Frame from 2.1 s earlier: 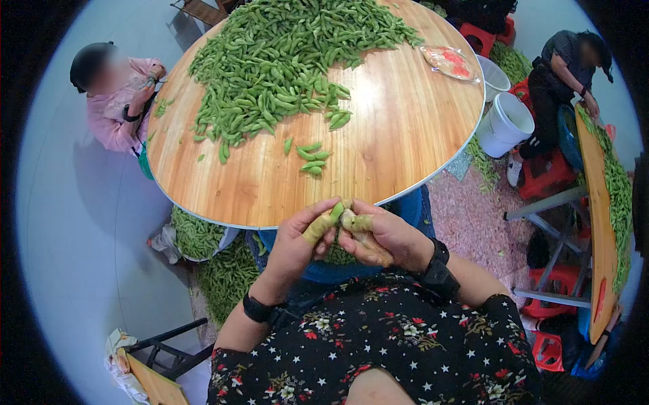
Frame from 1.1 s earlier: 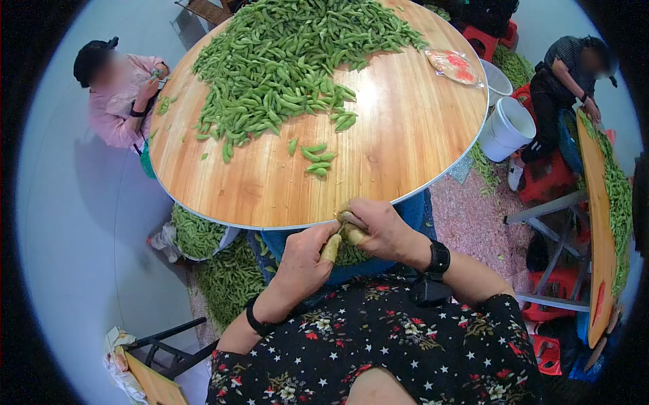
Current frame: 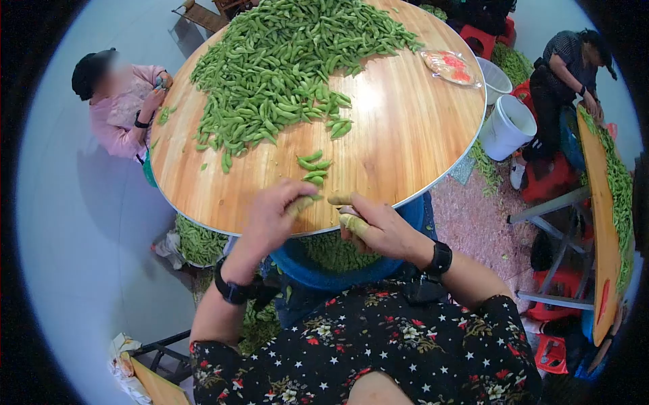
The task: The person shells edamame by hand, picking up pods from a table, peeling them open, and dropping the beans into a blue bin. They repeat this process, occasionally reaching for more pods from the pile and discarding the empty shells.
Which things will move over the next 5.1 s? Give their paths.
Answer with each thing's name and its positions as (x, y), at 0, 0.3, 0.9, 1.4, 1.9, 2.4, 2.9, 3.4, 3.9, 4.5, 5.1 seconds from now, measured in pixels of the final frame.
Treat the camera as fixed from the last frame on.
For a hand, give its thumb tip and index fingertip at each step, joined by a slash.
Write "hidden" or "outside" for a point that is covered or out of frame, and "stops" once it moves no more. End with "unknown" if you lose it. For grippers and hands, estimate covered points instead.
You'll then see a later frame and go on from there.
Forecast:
small wooden-handled knife: (348, 211) (345, 218) (342, 220) (340, 222) (344, 211) (347, 201) (351, 221) (363, 242) (356, 219) (342, 237) (362, 217)
green edamame pod: (313, 196) (327, 215) (333, 231) (320, 222) hidden hidden hidden hidden hidden hidden hidden
green edamame pod: (312, 157) (312, 157) (312, 157) (312, 157) (312, 157) (305, 175) (331, 196) (331, 213) (337, 220) (327, 253) hidden
left hand: (306, 200)/(310, 190) (315, 219)/(321, 208) (326, 241)/(325, 230) (313, 235)/(315, 224) (270, 235)/(266, 226) (300, 178)/(301, 171) (319, 211)/(329, 190) (330, 223)/(329, 204) (324, 229)/(328, 220) (311, 265)/(320, 250) (306, 181)/(306, 171)
right hand: (345, 220)/(338, 212) (344, 228)/(341, 218) (353, 237)/(351, 227) (327, 224)/(331, 233) (342, 248)/(346, 243) (342, 211)/(340, 219) (342, 208)/(337, 210) (343, 212)/(332, 216) (342, 225)/(351, 212) (346, 244)/(345, 234) (361, 225)/(351, 212)

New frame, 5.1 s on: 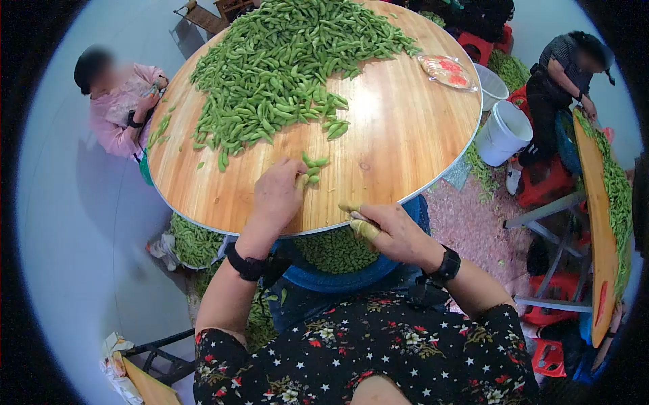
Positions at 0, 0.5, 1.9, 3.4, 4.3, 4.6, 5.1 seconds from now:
small wooden-handled knife: (357, 216) (351, 216) (352, 221) (353, 217) (354, 228) (355, 232) (354, 213)
green edamame pod: (311, 179) (330, 208) (337, 225) hidden hidden hidden hidden
green edamame pod: (312, 172) (312, 172) (312, 172) (312, 182) (337, 228) (341, 242) (336, 221)
left hand: (301, 180)/(302, 170) (318, 215)/(324, 201) (331, 234)/(332, 224) (307, 199)/(307, 186) (325, 238)/(327, 229) (323, 249)/(332, 239) (321, 236)/(326, 222)
right hand: (356, 224)/(346, 211) (348, 225)/(346, 223) (350, 232)/(349, 227) (351, 224)/(345, 216) (356, 237)/(348, 224) (352, 241)/(351, 239) (339, 221)/(343, 227)

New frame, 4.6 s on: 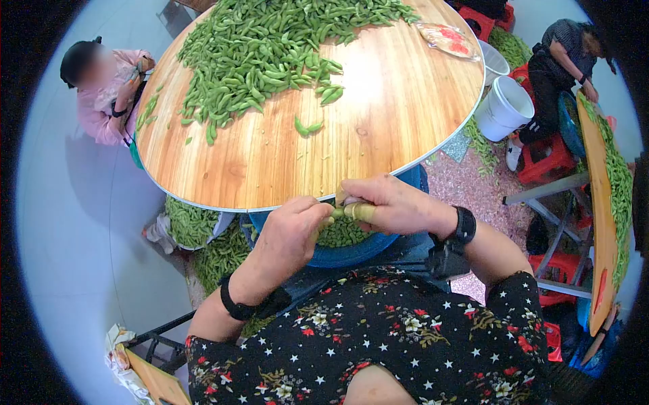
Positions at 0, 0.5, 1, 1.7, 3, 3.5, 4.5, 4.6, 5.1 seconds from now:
small wooden-handled knife: (352, 201) (351, 181) (354, 172) (352, 181) (380, 147) (336, 134) (349, 150) (348, 151) (367, 184)
green edamame pod: (337, 213) (331, 190) (335, 186) (316, 179) hidden hidden hidden hidden hidden
green edamame pod: (300, 128) (300, 128) (300, 128) (300, 128) (303, 123) (326, 130) (332, 143) (329, 144) (327, 154)
left hand: (318, 222)/(327, 211) (316, 207)/(321, 192) (321, 210)/(322, 188) (310, 190)/(307, 192) (300, 132)/(303, 121) (317, 145)/(316, 126) (311, 165)/(332, 129) (308, 167)/(329, 130) (317, 162)/(331, 142)
right hand: (350, 212)/(349, 209) (334, 190)/(339, 196) (338, 187)/(338, 183) (334, 179)/(328, 170) (374, 152)/(359, 151) (333, 134)/(327, 142) (345, 151)/(332, 153) stops

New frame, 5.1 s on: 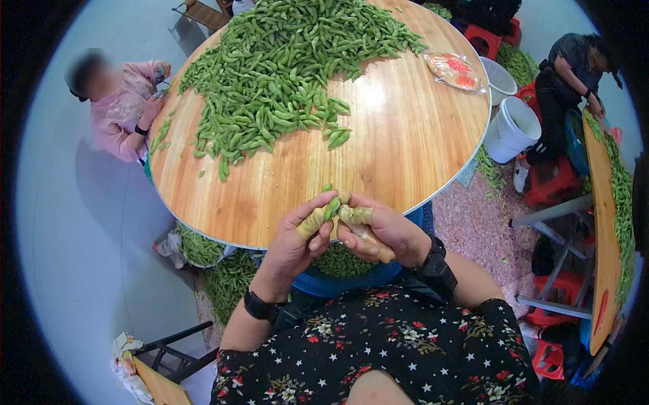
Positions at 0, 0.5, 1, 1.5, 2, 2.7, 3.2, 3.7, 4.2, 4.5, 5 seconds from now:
small wooden-handled knife: (367, 238) (349, 216) (339, 219) hidden hidden hidden hidden hidden hidden hidden (356, 186)
green edamame pod: (332, 209) (333, 211) (332, 227) hidden hidden hidden hidden hidden hidden hidden hidden
green edamame pod: (328, 188) (328, 188) (328, 188) (328, 188) (354, 208) (346, 212) (339, 215) (328, 210) (326, 240) hidden hidden
left hand: (322, 215)/(336, 194) (321, 221)/(324, 213) (327, 240)/(333, 224) (308, 216)/(305, 201) (324, 209)/(327, 201) (321, 226)/(324, 215) (321, 231)/(331, 219) (323, 218)/(328, 207) (321, 255)/(318, 250) (257, 217)/(256, 206) (294, 167)/(297, 159)
right hand: (345, 209)/(333, 211) (340, 223)/(344, 221) (337, 228)/(338, 220) (354, 255)/(347, 246) (352, 221)/(348, 212) (351, 233)/(353, 228) (342, 218)/(340, 226) (336, 221)/(343, 212) (338, 243)/(340, 232) (337, 243)/(336, 237) (351, 192)/(343, 182)

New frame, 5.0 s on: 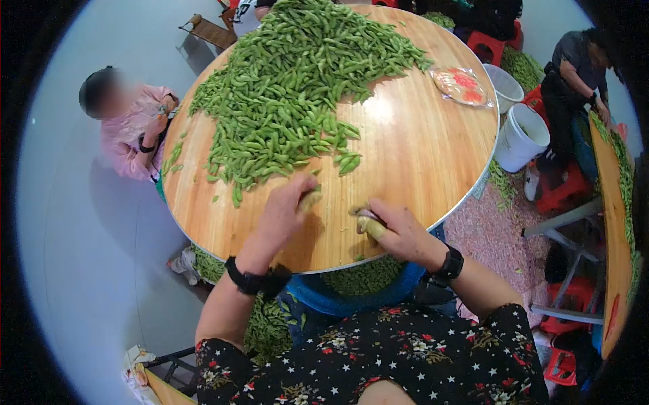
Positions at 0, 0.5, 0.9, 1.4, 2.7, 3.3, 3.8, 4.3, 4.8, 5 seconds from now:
small wooden-handled knife: (367, 215) (362, 231) (366, 238) (363, 235) (364, 222) (357, 228) (374, 261) (355, 233) hidden hidden
green edamame pod: (315, 188) (346, 229) (354, 245) (345, 239) hidden hidden hidden hidden hidden hidden
green edamame pod: hidden (314, 185) (314, 185) (314, 185) (332, 194) (345, 218) (342, 234) stops
left hand: (306, 195)/(309, 187) (336, 234)/(337, 228) (342, 255)/(344, 247) (336, 246)/(341, 239) (329, 206)/(330, 200) (331, 235)/(340, 216) (329, 246)/(340, 229) (330, 238)/(336, 234) (340, 250)/(339, 234) (343, 247)/(340, 231)
right hand: (362, 222)/(354, 211) (361, 239)/(359, 229) (364, 244)/(360, 247) (349, 239)/(347, 237) (358, 226)/(354, 223) (350, 229)/(352, 232) (351, 234)/(343, 239) (349, 236)/(348, 238) (346, 243)/(348, 229) (347, 236)/(348, 225)

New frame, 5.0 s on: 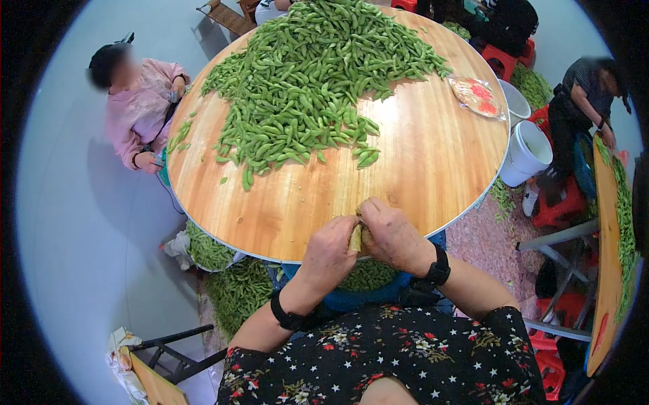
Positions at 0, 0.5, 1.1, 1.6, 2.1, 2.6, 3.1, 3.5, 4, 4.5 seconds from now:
small wooden-handled knife: hidden hidden (375, 211) (379, 215) hidden hidden hidden hidden (376, 196) (375, 204)
green edamame pod: (359, 221) (282, 265) hidden hidden hidden hidden hidden hidden hidden hidden
green edamame pod: hidden hidden (344, 190) (364, 204) (359, 202) (354, 199) (322, 200) (337, 200) (360, 202) (362, 206)
left hand: (359, 239)/(359, 222) (279, 243)/(274, 233) (339, 195)/(342, 180) (353, 222)/(359, 203) (341, 239)/(350, 214) (355, 214)/(349, 199) (314, 217)/(313, 201) (346, 217)/(346, 206) (356, 204)/(356, 197) (359, 216)/(356, 202)
right hand: (364, 228)/(366, 217) (367, 276)/(356, 270) (370, 216)/(359, 219) (375, 214)/(372, 221) (367, 232)/(355, 219) (360, 222)/(350, 228) (344, 218)/(346, 209) (357, 196)/(354, 194) (361, 202)/(364, 203) (369, 211)/(373, 210)

